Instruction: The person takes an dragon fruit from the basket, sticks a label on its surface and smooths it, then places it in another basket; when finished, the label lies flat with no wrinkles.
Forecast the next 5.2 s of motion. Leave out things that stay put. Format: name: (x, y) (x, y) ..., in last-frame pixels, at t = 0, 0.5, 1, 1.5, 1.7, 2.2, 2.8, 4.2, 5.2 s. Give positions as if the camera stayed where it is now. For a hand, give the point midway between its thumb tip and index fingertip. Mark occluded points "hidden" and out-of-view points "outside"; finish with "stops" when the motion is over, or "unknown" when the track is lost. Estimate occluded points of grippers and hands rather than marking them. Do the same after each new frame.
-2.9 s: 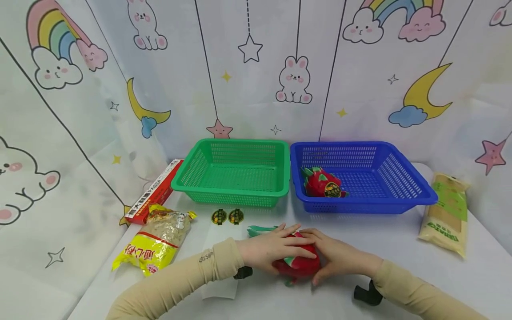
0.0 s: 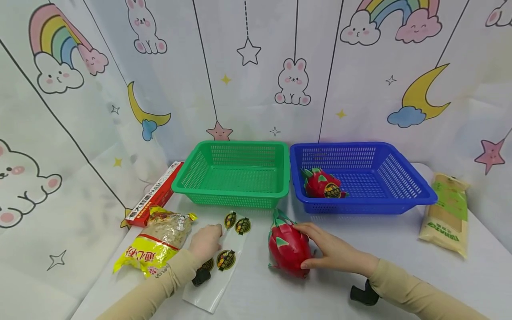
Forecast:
white label backing sheet: (220, 258) (223, 262) (225, 262) (226, 261) (226, 260) (230, 256) (232, 252) (240, 249) (248, 248)
round black and gold label: (226, 260) (230, 265) (233, 266) (233, 265) (234, 262) (237, 260) (238, 256) (247, 255) (258, 253)
left hand: (220, 244) (219, 249) (219, 249) (220, 247) (220, 245) (225, 241) (228, 235) (238, 231) (249, 228)
right hand: (298, 247) (298, 247) (298, 247) (298, 247) (298, 247) (297, 247) (295, 247) (277, 251) (263, 247)

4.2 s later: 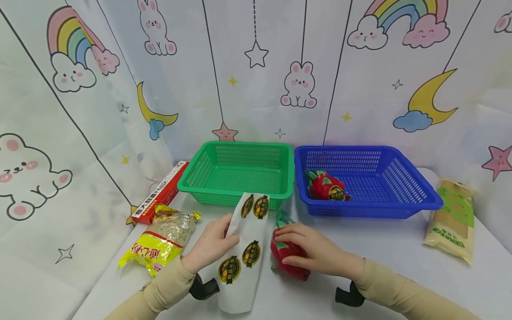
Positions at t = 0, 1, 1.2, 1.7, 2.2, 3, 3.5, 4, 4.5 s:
white label backing sheet: (244, 248) (252, 247) (253, 245) (253, 245) (253, 246) (246, 244) (242, 243) (239, 251) (236, 262)
round black and gold label: (251, 254) (262, 252) (263, 250) (264, 251) (265, 251) (260, 254) (259, 254) (264, 252) (271, 250)
left hand: (242, 230) (253, 227) (253, 224) (250, 222) (250, 220) (242, 217) (237, 217) (235, 226) (233, 242)
right hand: (280, 252) (266, 247) (265, 244) (264, 244) (266, 244) (271, 246) (273, 247) (277, 248) (283, 246)

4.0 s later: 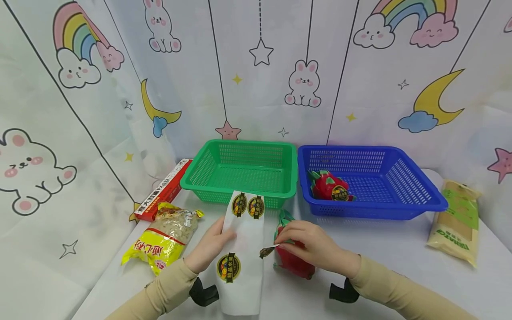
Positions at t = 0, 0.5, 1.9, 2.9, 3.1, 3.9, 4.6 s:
white label backing sheet: (242, 250) (239, 261) (233, 261) (233, 253) stops
round black and gold label: (267, 252) (274, 249) (280, 249) (287, 250) (292, 247) (299, 244) (299, 254)
left hand: (238, 225) (235, 240) (223, 238) (220, 242) (227, 240) (303, 250) (299, 255)
right hand: (280, 247) (286, 246) (291, 246) (300, 246) (303, 243) (309, 240) (308, 251)

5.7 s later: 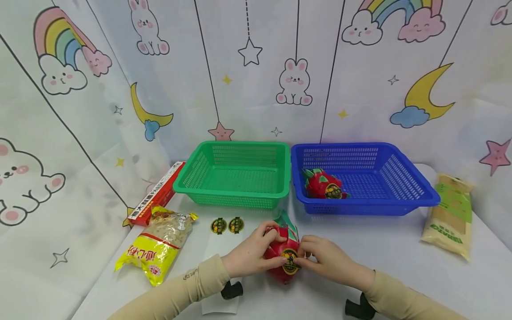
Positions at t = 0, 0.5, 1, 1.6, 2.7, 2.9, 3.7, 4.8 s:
right hand: (299, 263) (298, 267) (298, 261) (294, 252) (293, 251) (293, 256) (290, 260) (293, 261)

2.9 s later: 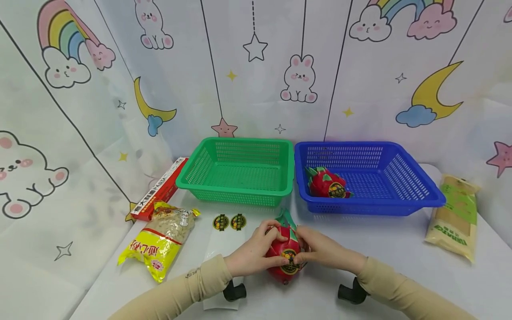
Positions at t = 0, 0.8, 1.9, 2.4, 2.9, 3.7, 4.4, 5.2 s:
round black and gold label: (290, 261) (288, 260) (289, 260) (289, 261) (289, 261) (295, 258) (303, 251) hidden
left hand: (289, 253) (289, 260) (290, 259) (286, 254) (282, 250) (284, 251) (288, 252) (275, 248)
right hand: (295, 255) (292, 259) (296, 259) (296, 259) (299, 258) (303, 255) (286, 245) (285, 251)

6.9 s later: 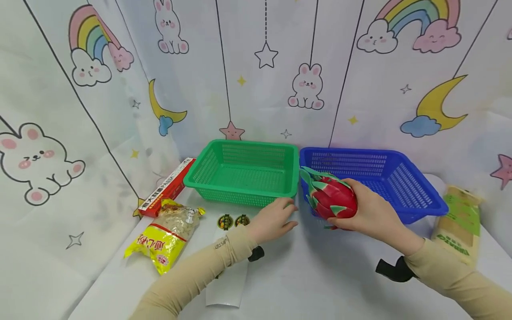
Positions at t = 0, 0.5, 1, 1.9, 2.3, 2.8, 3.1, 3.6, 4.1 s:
red dragon fruit: (333, 198) (344, 188) (351, 183) (360, 177) (362, 176) stops
left hand: (300, 218) (313, 211) (317, 207) (315, 202) (315, 202) unknown
right hand: (338, 203) (350, 190) (357, 182) (362, 172) stops

